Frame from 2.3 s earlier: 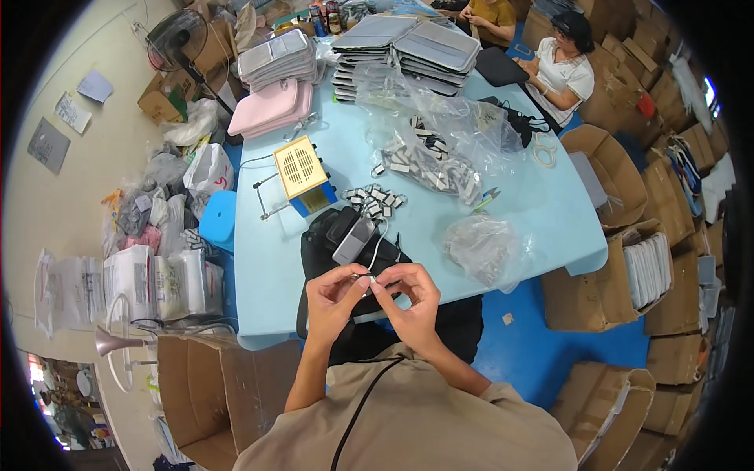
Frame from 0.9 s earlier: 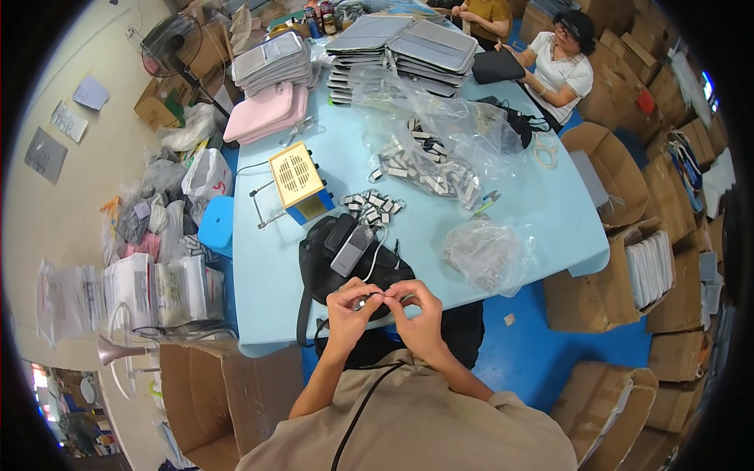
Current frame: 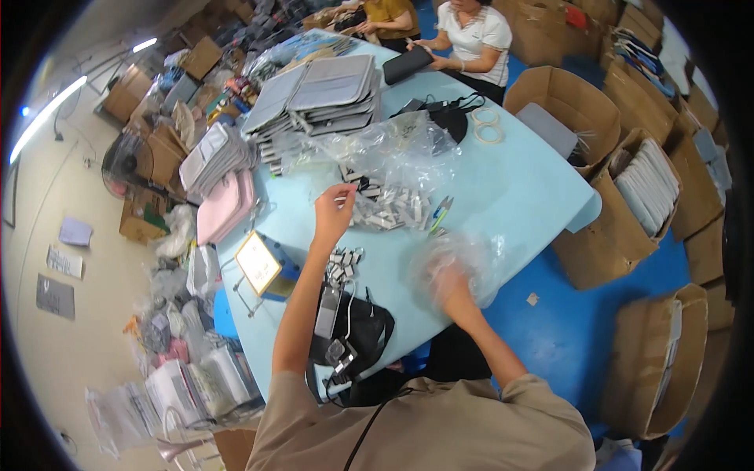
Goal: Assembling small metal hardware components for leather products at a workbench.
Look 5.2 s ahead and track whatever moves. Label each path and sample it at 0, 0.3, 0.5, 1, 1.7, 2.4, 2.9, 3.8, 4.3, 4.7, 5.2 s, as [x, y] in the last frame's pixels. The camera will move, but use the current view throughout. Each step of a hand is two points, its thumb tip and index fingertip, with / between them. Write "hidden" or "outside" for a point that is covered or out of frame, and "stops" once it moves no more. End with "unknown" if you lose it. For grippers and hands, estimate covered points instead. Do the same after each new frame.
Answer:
black and white strap tab: hidden hidden hidden [323, 181] [367, 365] [380, 362] [391, 367] [384, 364] [380, 372] [370, 371] [369, 370]
small metal ring: hidden hidden hidden [451, 276] [377, 366] [386, 362] [389, 370] [383, 369] [375, 375] [366, 374] [363, 372]
left hand: [352, 192]/[354, 187] [349, 191]/[345, 189] [347, 188]/[343, 184] [326, 178]/[322, 175] [353, 364]/[361, 356] [372, 361]/[379, 355] [378, 365]/[386, 358] [380, 371]/[380, 357] [382, 376]/[381, 366] [375, 376]/[373, 363] [371, 375]/[367, 364]
right hand: [434, 278]/[434, 270] [435, 284]/[434, 278] [434, 282]/[435, 276] [448, 279]/[449, 269] [384, 363]/[376, 354] [390, 359]/[383, 350] [397, 367]/[391, 358] [390, 365]/[385, 357] [389, 373]/[382, 365] [379, 377]/[370, 370] [379, 369]/[373, 362]

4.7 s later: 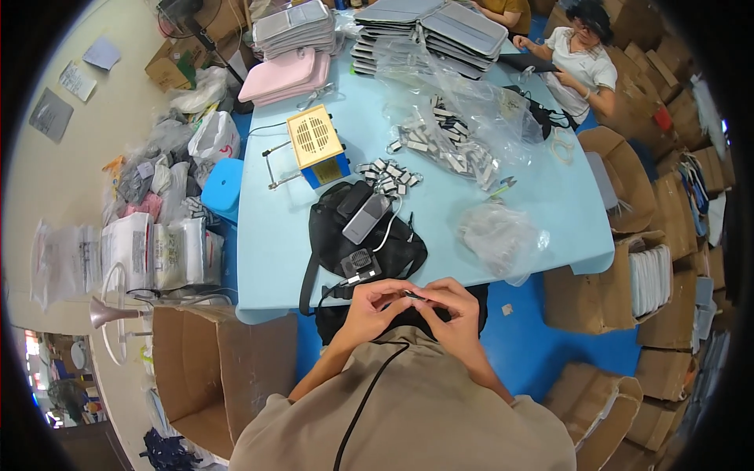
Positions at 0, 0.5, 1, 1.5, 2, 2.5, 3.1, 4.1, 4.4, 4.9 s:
black and white strap tab: [411, 294] [411, 292] [403, 282] [251, 177] [265, 173] [267, 174] [267, 173] [268, 172] [261, 174] [294, 224]
small metal ring: [405, 296] [403, 293] [395, 282] [245, 179] hidden hidden hidden hidden hidden [283, 224]
left hand: [410, 301]/[415, 287] [407, 299]/[409, 286] [402, 288]/[402, 276] [252, 178]/[251, 178] [262, 171]/[263, 171] [266, 173]/[266, 173] [265, 171]/[266, 172] [266, 172]/[266, 172] [259, 174]/[260, 174] [291, 228]/[289, 220]
right hand: [418, 304]/[417, 292] [422, 295]/[422, 285] [416, 287]/[418, 277] [415, 271]/[413, 266] [417, 266]/[415, 261] [420, 267]/[418, 261] unknown

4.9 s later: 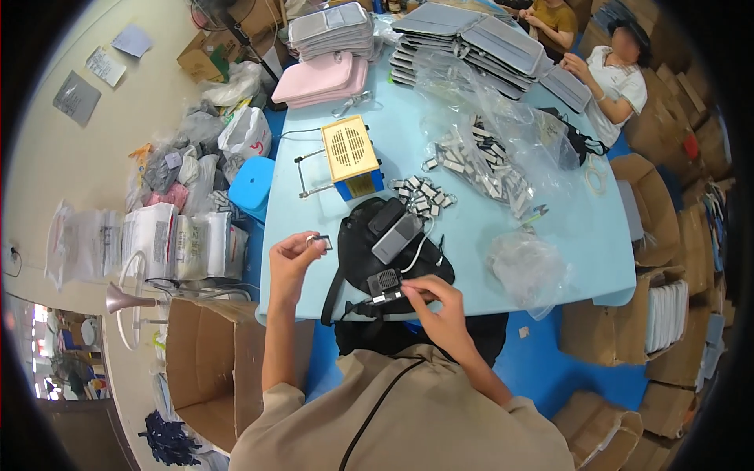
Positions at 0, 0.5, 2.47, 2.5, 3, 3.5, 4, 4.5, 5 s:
black and white strap tab: [323, 240] [376, 287] [427, 205] [427, 195] hidden hidden hidden hidden hidden
small metal ring: [312, 239] [364, 287] hidden hidden hidden hidden hidden hidden hidden
black and white strap tab: hidden hidden hidden hidden hidden [473, 127] [464, 240] [442, 307] [445, 312]
small metal ring: hidden hidden hidden hidden hidden hidden [519, 297] [457, 310] [456, 317]
left hand: [320, 245]/[319, 235] [373, 293]/[370, 280] [436, 210]/[429, 200] [433, 200]/[425, 186] [485, 138]/[481, 135] [478, 128]/[470, 126] [458, 231]/[458, 231] [427, 297]/[425, 291] [431, 305]/[428, 303]
right hand: [410, 291]/[407, 284] [384, 302]/[390, 283] [521, 284]/[523, 279] [528, 279]/[530, 275] [501, 267]/[505, 258] [512, 268]/[513, 261] [513, 301]/[517, 300] [450, 320]/[469, 299] [446, 328]/[460, 306]

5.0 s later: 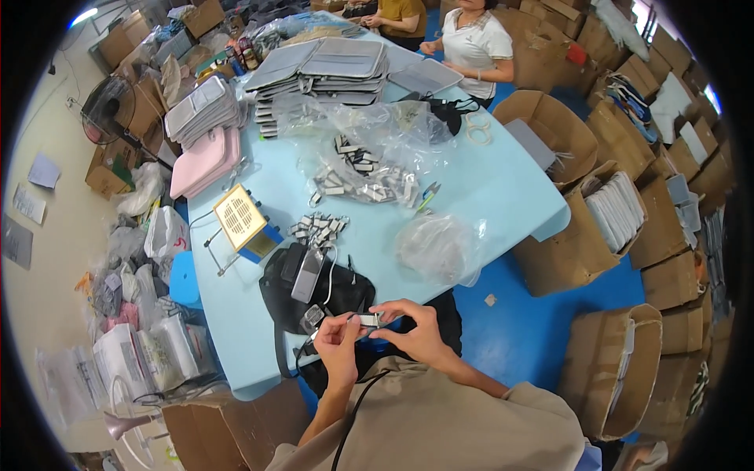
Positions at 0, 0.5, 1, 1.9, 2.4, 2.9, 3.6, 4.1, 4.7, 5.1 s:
black and white strap tab: [369, 320] [369, 318] [382, 327] [357, 337] [356, 328] [354, 327] [364, 330] [361, 331] [237, 278] [209, 260]
small metal ring: [378, 320] [368, 321] [375, 330] [354, 341] [351, 331] [349, 330] hidden hidden hidden hidden
left hand: [355, 320]/[352, 319] [362, 320]/[363, 315] [379, 340]/[372, 315] [369, 344]/[352, 346] [361, 334]/[354, 334] [361, 334]/[353, 327] [362, 334]/[363, 323] [359, 336]/[360, 325] [236, 280]/[233, 272] [205, 258]/[204, 259]
right hand: [375, 333]/[376, 309] [376, 329]/[374, 317] [384, 332]/[384, 319] [366, 333]/[358, 322] [367, 325]/[360, 318] [364, 330]/[357, 321] [369, 330]/[366, 325] [369, 333]/[365, 329] [380, 313]/[377, 312] [374, 314]/[373, 313]

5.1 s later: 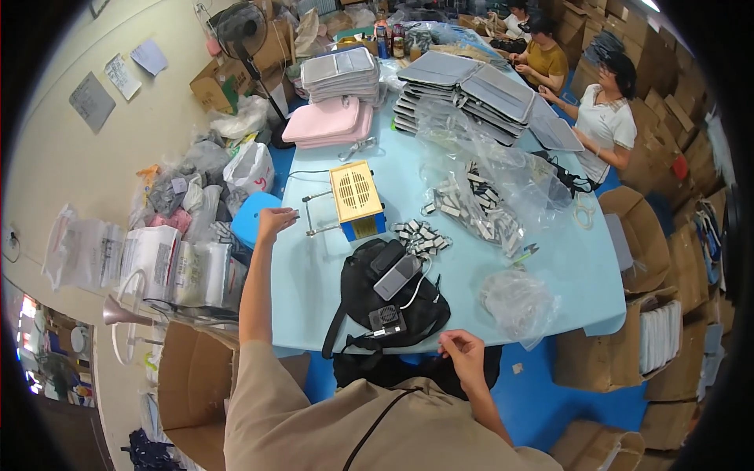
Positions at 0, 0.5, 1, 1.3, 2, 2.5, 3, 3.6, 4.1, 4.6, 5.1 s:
black and white strap tab: [297, 214] [305, 213] [304, 215] [304, 215] [305, 215] [305, 214] [304, 214] [329, 258] [411, 321] [414, 327] [412, 330]
small metal ring: hidden hidden hidden hidden hidden hidden hidden [317, 257] [401, 317] [404, 325] [399, 331]
left hand: [294, 211]/[292, 211] [301, 209]/[301, 210] [302, 211]/[301, 212] [302, 212]/[301, 211] [303, 212]/[302, 210] [303, 212]/[301, 210] [303, 211]/[302, 210] [325, 262]/[321, 250] [402, 321]/[401, 308] [407, 329]/[405, 317] [412, 333]/[406, 313]
right hand: [443, 337]/[440, 336] [440, 332]/[438, 332] [442, 333]/[439, 333] [442, 333]/[439, 333] [443, 334]/[440, 333] [443, 333]/[440, 333] [443, 334]/[440, 333] [428, 335]/[425, 333] [415, 338]/[428, 317] [418, 338]/[432, 323] [418, 339]/[432, 324]

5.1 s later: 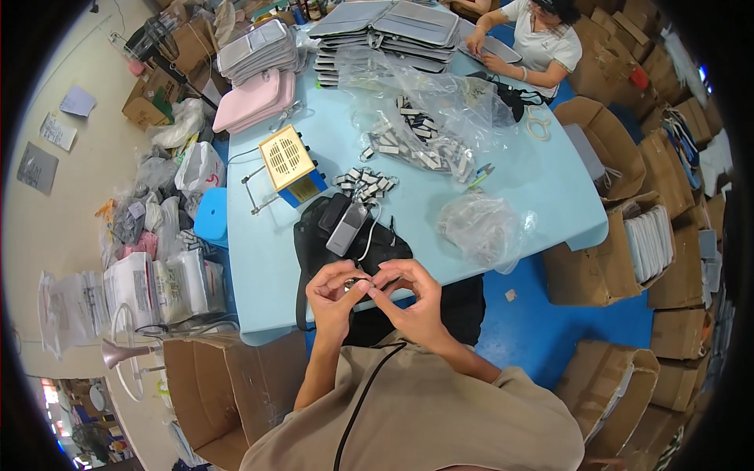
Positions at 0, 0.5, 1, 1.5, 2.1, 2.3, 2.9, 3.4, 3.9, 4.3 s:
black and white strap tab: [364, 281] [369, 281] [372, 199] hidden hidden hidden hidden hidden hidden hidden
black and white strap tab: hidden hidden hidden hidden hidden [404, 105] [408, 275] [402, 292] [413, 296] [404, 287]
small metal ring: hidden hidden hidden hidden hidden [485, 236] [429, 278] [412, 297] [407, 296] [406, 289]
left hand: [366, 284]/[354, 265] [370, 283]/[356, 255] [367, 206]/[366, 196] [413, 129]/[415, 125] [399, 122]/[397, 119] [405, 116]/[400, 109] [399, 277]/[398, 268] [394, 293]/[395, 286] [400, 298]/[403, 291] [396, 290]/[396, 284]
right hand: [372, 290]/[382, 270] [378, 287]/[389, 270] [462, 248]/[468, 242] [457, 237]/[457, 226] [469, 231]/[471, 225] [481, 238]/[483, 231] [437, 277]/[435, 268] [420, 295]/[414, 288] stops

